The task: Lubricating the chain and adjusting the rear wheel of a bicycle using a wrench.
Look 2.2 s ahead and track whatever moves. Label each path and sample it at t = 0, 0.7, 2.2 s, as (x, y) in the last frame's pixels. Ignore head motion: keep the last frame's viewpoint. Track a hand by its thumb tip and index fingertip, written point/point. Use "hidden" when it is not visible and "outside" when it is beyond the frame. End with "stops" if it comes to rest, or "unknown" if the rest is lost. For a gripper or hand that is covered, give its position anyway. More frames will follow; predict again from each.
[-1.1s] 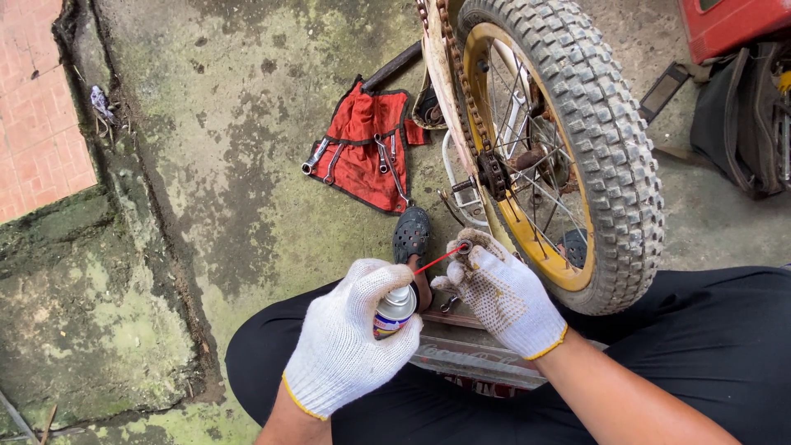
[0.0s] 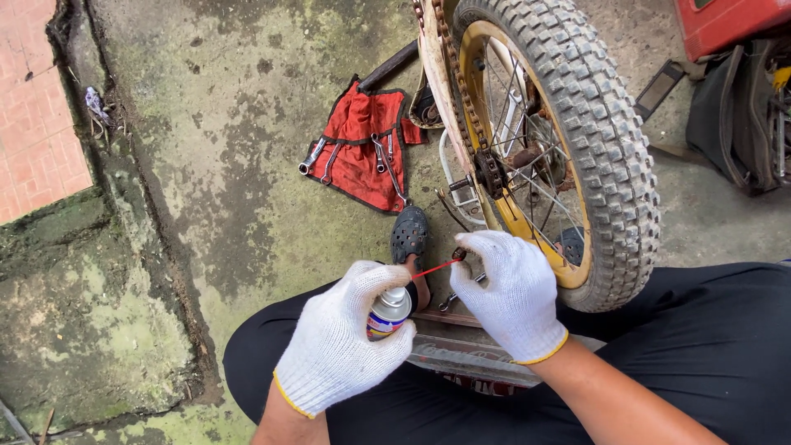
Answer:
blue spray lubricant can with red straw: (388, 313) (299, 284) (237, 254)
small rusty axle nut: (459, 255) (445, 268) hidden
left hand: (399, 326)/(407, 274) (315, 282)/(259, 226) (225, 233)/(178, 219)
right hand: (462, 262)/(462, 238) (444, 278)/(441, 258) (426, 209)/(436, 201)

